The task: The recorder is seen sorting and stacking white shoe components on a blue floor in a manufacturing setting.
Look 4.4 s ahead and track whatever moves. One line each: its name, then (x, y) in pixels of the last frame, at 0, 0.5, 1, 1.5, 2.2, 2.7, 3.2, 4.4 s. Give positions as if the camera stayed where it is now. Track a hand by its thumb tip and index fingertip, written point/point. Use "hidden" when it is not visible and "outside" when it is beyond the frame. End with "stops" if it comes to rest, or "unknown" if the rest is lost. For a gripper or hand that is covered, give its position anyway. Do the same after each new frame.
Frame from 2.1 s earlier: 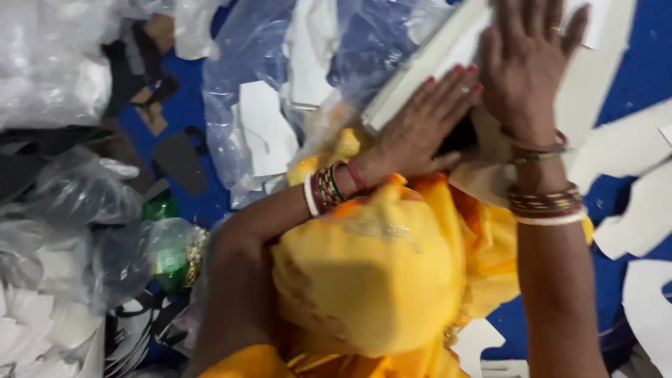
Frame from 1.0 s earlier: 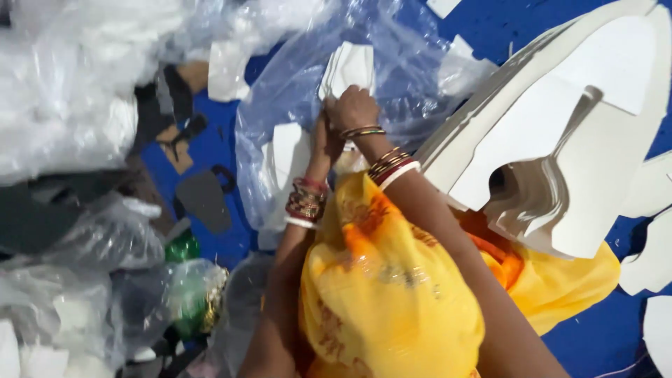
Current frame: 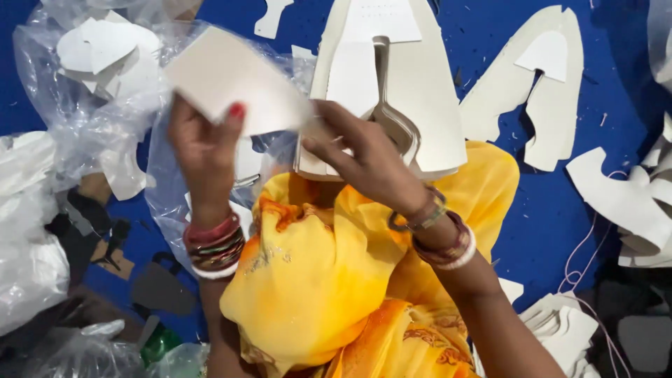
white side lining piece: (239, 84) (461, 88) (412, 110) (409, 111) (410, 112) (406, 110) (415, 108) (405, 117)
left hand: (221, 133)/(208, 74) (382, 39)/outside (361, 62)/(380, 51) (363, 63)/(381, 53) (384, 96)/(382, 58) (386, 110)/(390, 54) (383, 103)/(358, 82) (397, 114)/(405, 58)
right hand: (304, 142)/(301, 109) (483, 80)/(486, 64) (426, 102)/(429, 96) (423, 99)/(429, 94) (425, 99)/(430, 95) (415, 105)/(443, 84) (423, 160)/(419, 143) (408, 155)/(431, 137)

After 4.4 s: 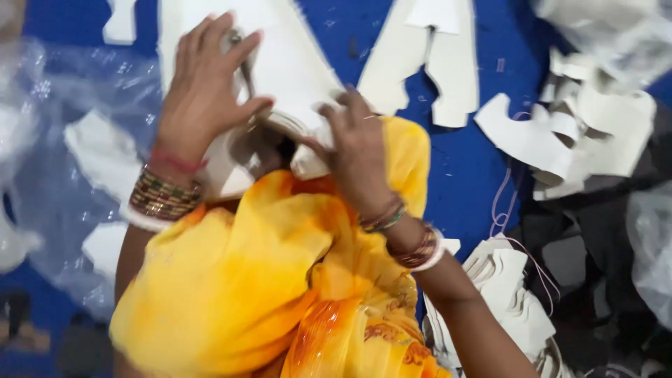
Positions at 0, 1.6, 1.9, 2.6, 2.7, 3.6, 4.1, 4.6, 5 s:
white side lining piece: (294, 94) (316, 52) (316, 52) hidden hidden hidden hidden hidden hidden
cream shoe upper with white toe cap: (430, 42) outside outside (248, 62) (266, 59) stops
white side lining piece: hidden hidden hidden (29, 192) (29, 192) (86, 136) (92, 159) outside outside
right hand: (307, 137)/(324, 112) (457, 33)/(490, 9) outside (300, 52)/(299, 20) (318, 55)/(325, 18) (131, 184)/(122, 170) (173, 202)/(143, 173) (94, 198)/(101, 191) outside

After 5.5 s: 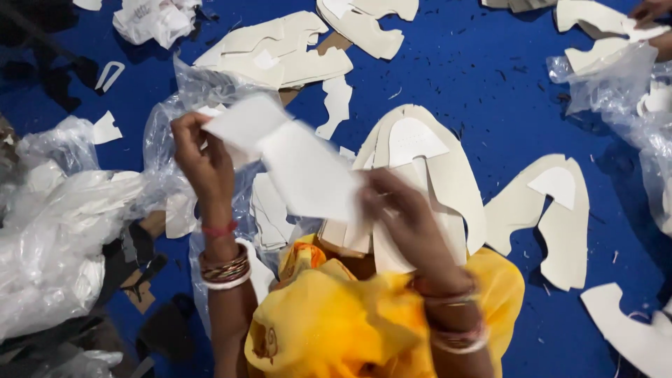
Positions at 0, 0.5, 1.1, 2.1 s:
cream shoe upper with white toe cap: (425, 178) (425, 178) (409, 183) (410, 163)
white side lining piece: (310, 173) (502, 143) (467, 193) (513, 172)
white side lining piece: (242, 124) (294, 115) (323, 158) (318, 136)
left hand: (211, 120)/(203, 112) (301, 129)/(298, 107) (364, 185)/(336, 154) (391, 191)/(350, 140)
right hand: (372, 198)/(362, 180) (517, 169)/(530, 156) (480, 197)/(485, 187) (512, 184)/(509, 176)

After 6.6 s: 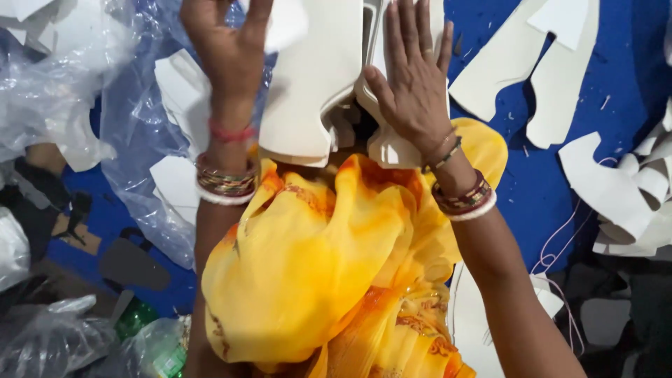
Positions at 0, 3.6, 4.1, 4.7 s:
white side lining piece: hidden (299, 86) (298, 86) (323, 60)
right hand: (372, 58)/outside (335, 40)/(337, 34) (355, 46)/(341, 27) (338, 5)/outside

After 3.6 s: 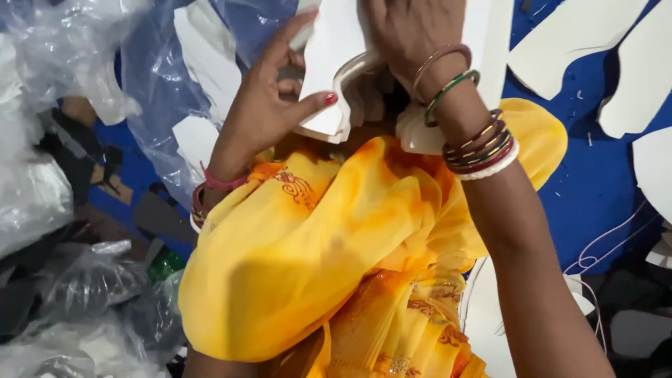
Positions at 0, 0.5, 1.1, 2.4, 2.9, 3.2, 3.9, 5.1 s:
white side lining piece: (331, 58) (331, 56) (360, 27) (332, 59) (332, 59) (332, 59) hidden hidden
cream shoe upper with white toe cap: (620, 47) (620, 47) (620, 47) (662, 6) outside (490, 8) (329, 83) (346, 16)
white side lining piece: (208, 53) (208, 53) (208, 53) (208, 53) (208, 53) (208, 53) (208, 53) (234, 53)
left hand: (333, 97)/(303, 18) (321, 106)/(314, 89) (343, 93)/(318, 39) (299, 114)/(294, 76) outside (280, 19)/outside (203, 159)/(179, 160) (215, 28)/(184, 14)
right hand: (373, 6)/outside (397, 12)/outside outside (625, 69)/outside outside outside (378, 76)/(386, 67) (222, 162)/(203, 138)

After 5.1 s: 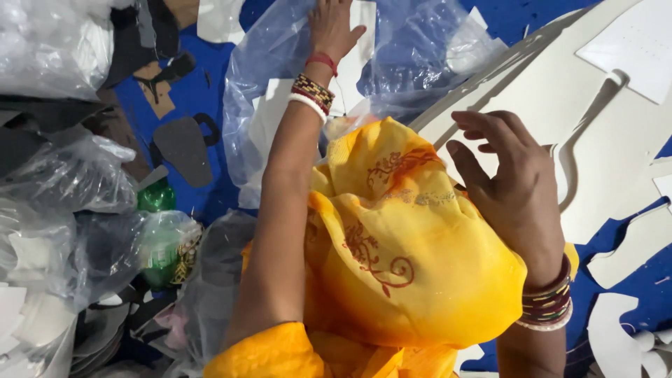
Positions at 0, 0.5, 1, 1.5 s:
white side lining piece: (355, 53) (351, 48) (347, 48) (337, 40)
left hand: (363, 25)/outside (361, 25)/(346, 7) (349, 18)/(344, 8) (337, 70)/(328, 44)
right hand: (451, 145)/(454, 116) (457, 147)/(463, 114) (469, 144)/(477, 115) (408, 109)/(403, 82)

